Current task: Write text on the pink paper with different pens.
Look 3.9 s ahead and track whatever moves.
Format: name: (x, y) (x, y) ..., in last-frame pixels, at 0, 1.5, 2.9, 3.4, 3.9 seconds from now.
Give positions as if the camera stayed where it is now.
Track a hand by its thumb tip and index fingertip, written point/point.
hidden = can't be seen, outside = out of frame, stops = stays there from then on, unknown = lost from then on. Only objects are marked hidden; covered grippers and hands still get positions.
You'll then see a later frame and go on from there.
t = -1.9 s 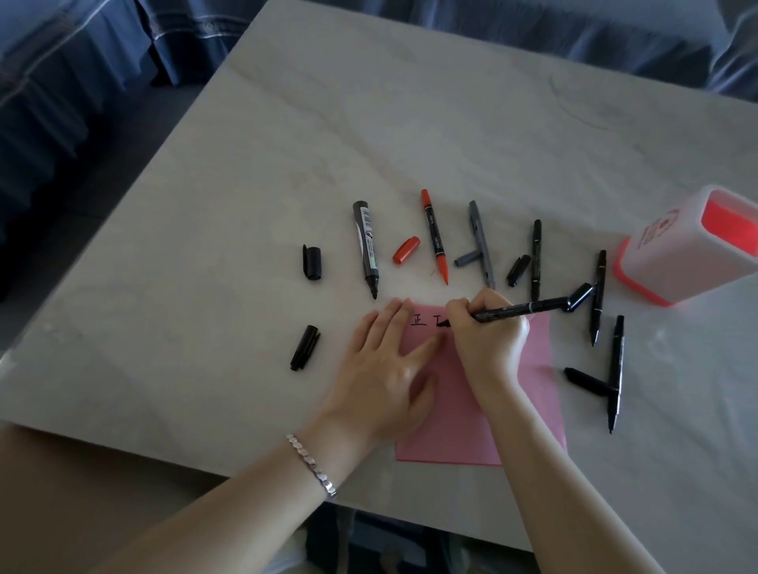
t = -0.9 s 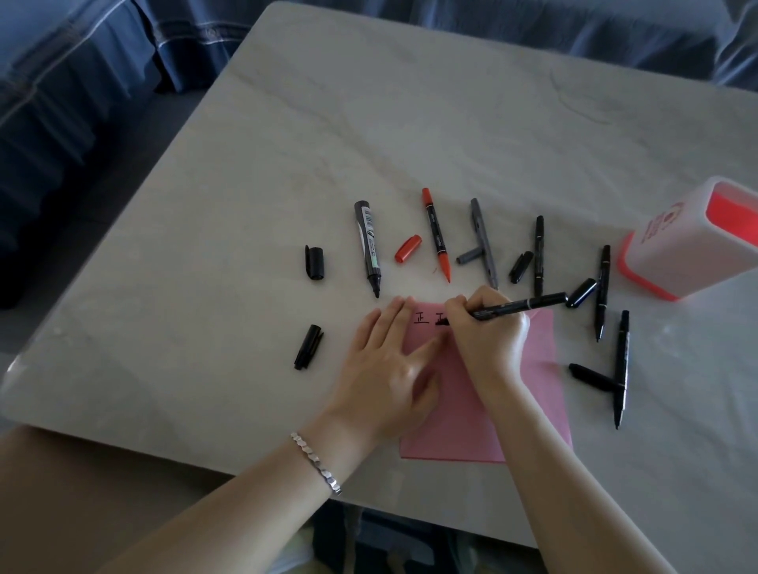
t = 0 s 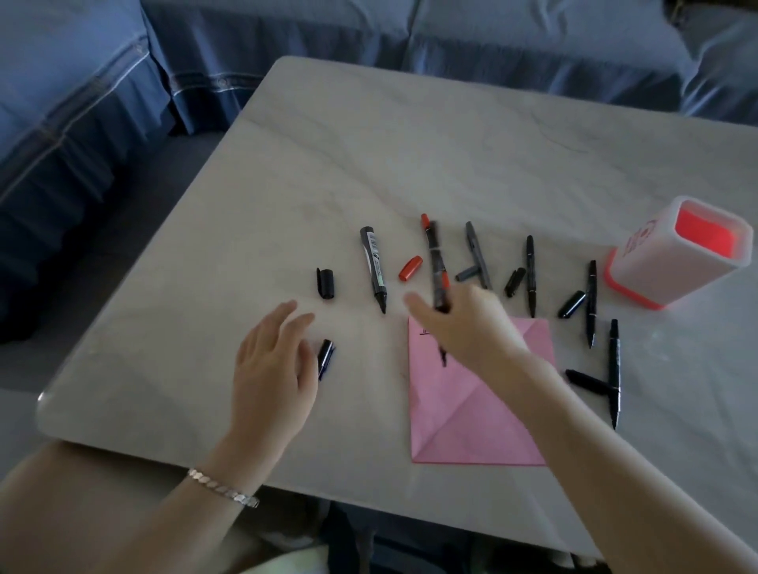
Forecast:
black twin-tip pen: (438, 290) (333, 338) stops
thick black whiteboard marker: (374, 269) (574, 300) (524, 320) stops
left hand: (304, 341)/(310, 322) (442, 379)/(451, 345) (457, 387)/(457, 354) stops
right hand: (404, 292)/(442, 326) (520, 309)/(526, 303) (483, 308)/(491, 328) (485, 310)/(491, 329) (477, 311)/(485, 329)

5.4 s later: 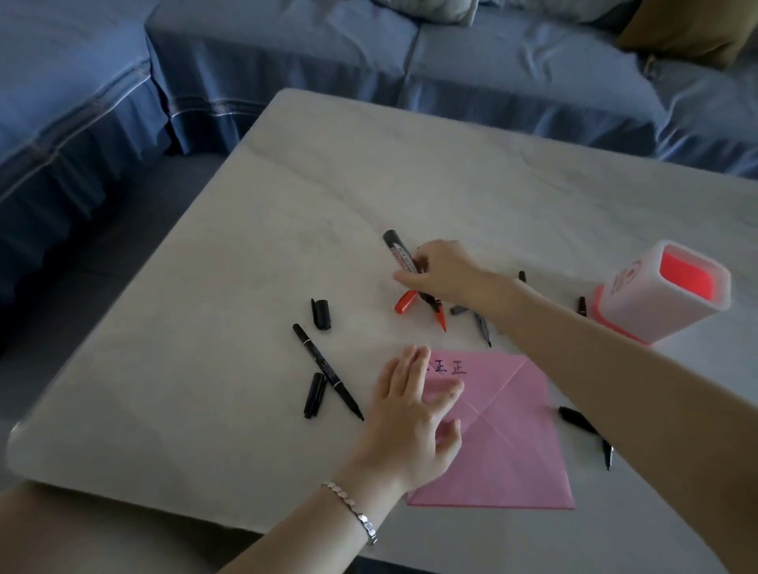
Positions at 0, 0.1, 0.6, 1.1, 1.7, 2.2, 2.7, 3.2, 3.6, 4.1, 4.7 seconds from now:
thick black whiteboard marker: (409, 265) (384, 278) (356, 306) stops
red twin-tip pen: (434, 298) (434, 298) (434, 298) (561, 286) (620, 402) (542, 370) (535, 377) stops
left hand: (449, 424)/(450, 390) (448, 423)/(449, 391) (450, 423)/(452, 393) (451, 423)/(452, 395) (471, 428)/(467, 389) (456, 432)/(462, 396) stops
right hand: (391, 273)/(414, 277) (369, 279)/(388, 283) (423, 291)/(451, 301) (522, 309)/(523, 317) (557, 368)/(548, 362) (488, 340)/(494, 370) (486, 351)/(494, 380) (489, 353)/(496, 382) (484, 359)/(499, 387) (486, 355)/(498, 382) (482, 360)/(498, 387)

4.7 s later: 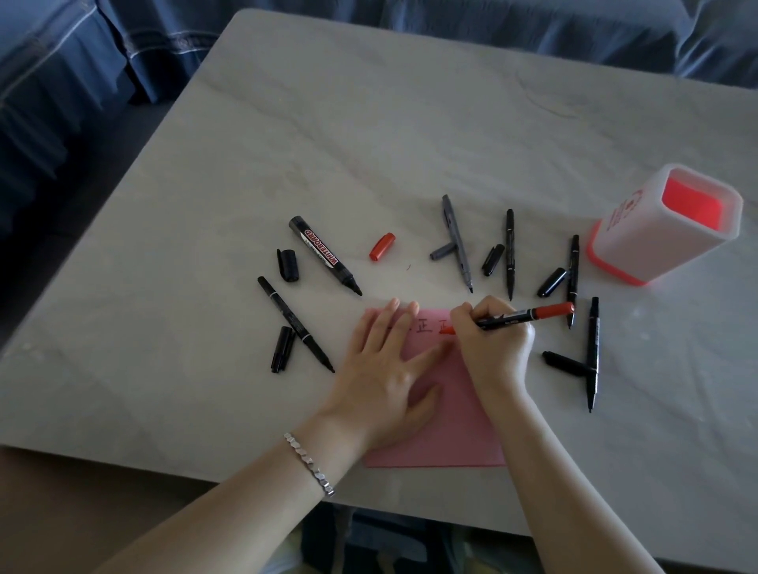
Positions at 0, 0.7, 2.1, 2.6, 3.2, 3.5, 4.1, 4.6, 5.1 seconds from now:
red twin-tip pen: (508, 320) (515, 222) (419, 246) stops
gray pen: (457, 243) (457, 243) (601, 283) (546, 332) (546, 337) (536, 336) stops
left hand: (437, 383)/(441, 343) (437, 383)/(442, 340) (432, 390)/(437, 350) (438, 389)/(430, 360) (438, 387)/(442, 353) stops
right hand: (462, 306)/(476, 333) (485, 199)/(496, 224) (537, 291)/(548, 298) (483, 301)/(487, 312) (491, 310)/(501, 342) (484, 312)/(494, 341) (485, 307)/(491, 335) (484, 314)/(492, 340) (481, 312)/(489, 338)

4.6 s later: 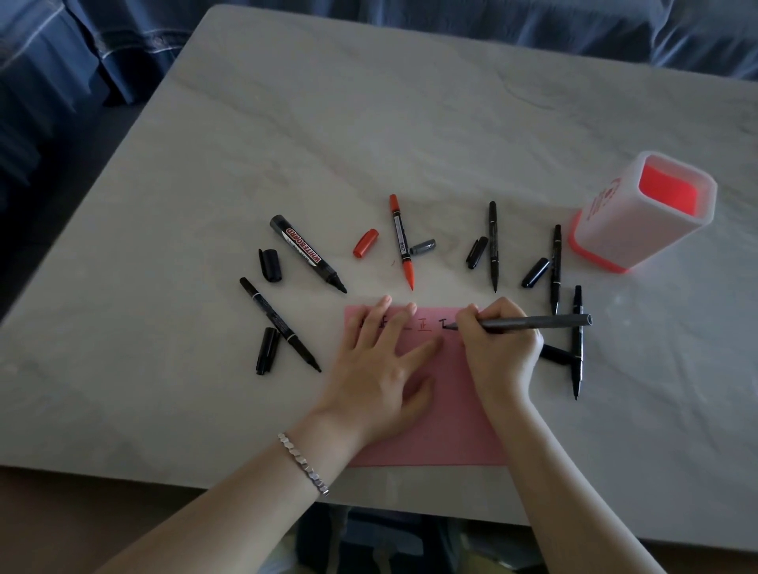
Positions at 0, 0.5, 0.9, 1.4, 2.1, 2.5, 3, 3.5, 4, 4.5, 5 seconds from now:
gray pen: (519, 322) (516, 322) (514, 322) (554, 291) (445, 244) stops
black twin-tip pen: (493, 245) (493, 245) (493, 245) (493, 245) (493, 245) (496, 246) (608, 339) (538, 340) (523, 340) stops
left hand: (427, 377)/(430, 346) (427, 379)/(430, 345) (427, 378)/(430, 345) (426, 379)/(430, 346) (425, 378)/(429, 343) (425, 377)/(430, 342) (441, 376)/(438, 354) (447, 392)/(450, 356) stops
right hand: (469, 306)/(478, 331) (465, 304)/(475, 330) (463, 308)/(473, 333) (511, 280)/(497, 312) (479, 225)/(485, 249) (496, 260)/(519, 270) (539, 312)/(544, 312) (483, 296)/(491, 334) (478, 306)/(485, 341) (481, 307)/(487, 343) (480, 313)/(488, 343)

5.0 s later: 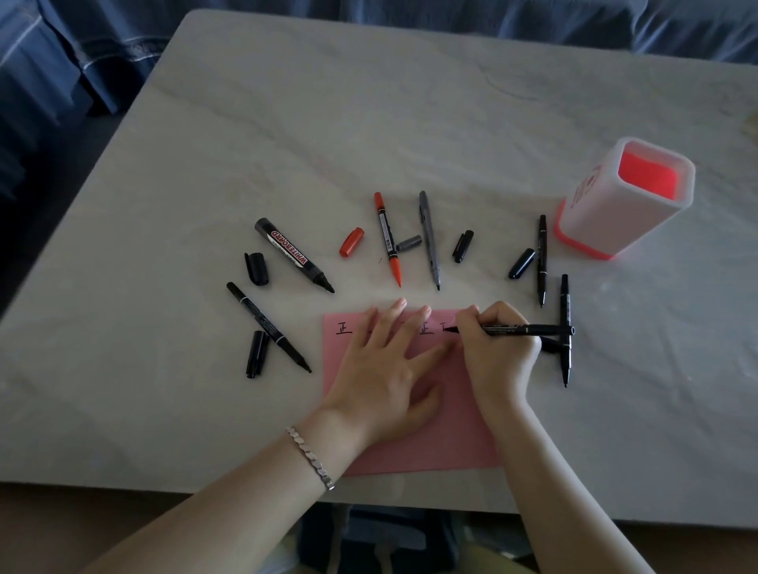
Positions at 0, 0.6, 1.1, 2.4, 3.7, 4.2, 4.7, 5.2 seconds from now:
black twin-tip pen: (509, 330) (509, 331) (518, 331) (478, 245) stops
black twin-tip pen: (542, 260) (542, 260) (542, 260) (542, 260) (547, 335) (534, 333) stops
left hand: (437, 386)/(442, 347) (437, 385)/(442, 346) (436, 386)/(442, 348) (438, 384)/(442, 342) (447, 383)/(458, 346) (452, 379)/(465, 338) stops
right hand: (468, 306)/(476, 336) (464, 309)/(477, 340) (479, 310)/(489, 339) (537, 263)/(563, 272) (494, 290)/(497, 320) (486, 301)/(488, 334) stops

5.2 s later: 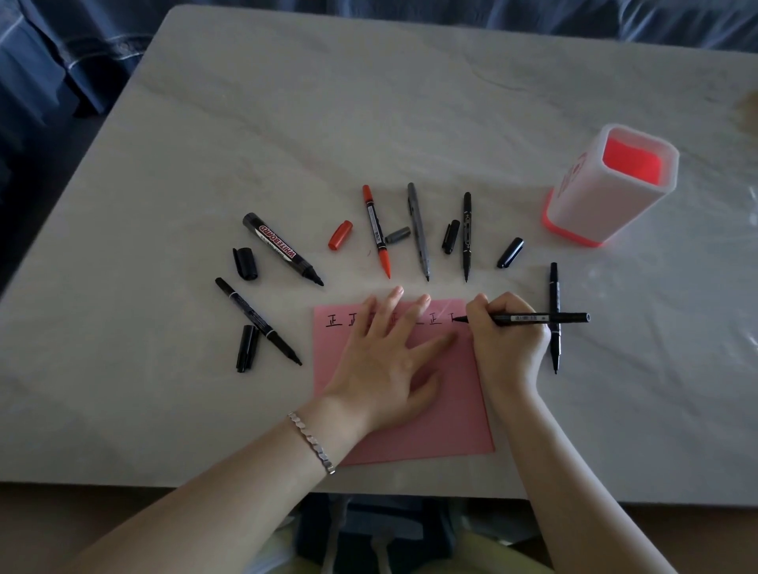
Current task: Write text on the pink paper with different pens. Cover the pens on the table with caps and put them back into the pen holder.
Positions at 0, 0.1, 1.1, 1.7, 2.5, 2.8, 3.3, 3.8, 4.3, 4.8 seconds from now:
black twin-tip pen: (522, 318) (523, 318) (534, 320) (689, 320) (663, 319) (578, 312) (550, 332) (584, 335) outside (677, 172)
black pen cap: (510, 252) (510, 252) (510, 252) (510, 252) (487, 286) (447, 310) (456, 337) (492, 341) (723, 120) hidden
left hand: (440, 368)/(453, 329) (439, 371)/(450, 333) (441, 368)/(450, 333) (498, 287)/(493, 273) (500, 293)/(514, 283) (479, 319)/(486, 305) (498, 342)/(476, 353) (532, 341)/(504, 356) (515, 276)/(518, 212) (561, 320)/(563, 293)
right hand: (478, 295)/(480, 325) (480, 295)/(482, 325) (490, 300)/(493, 330) (638, 276)/(617, 297) (643, 280)/(614, 309) (552, 279)/(534, 304) (541, 289)/(497, 334) (556, 304)/(541, 349) outside (669, 198)/(677, 177)

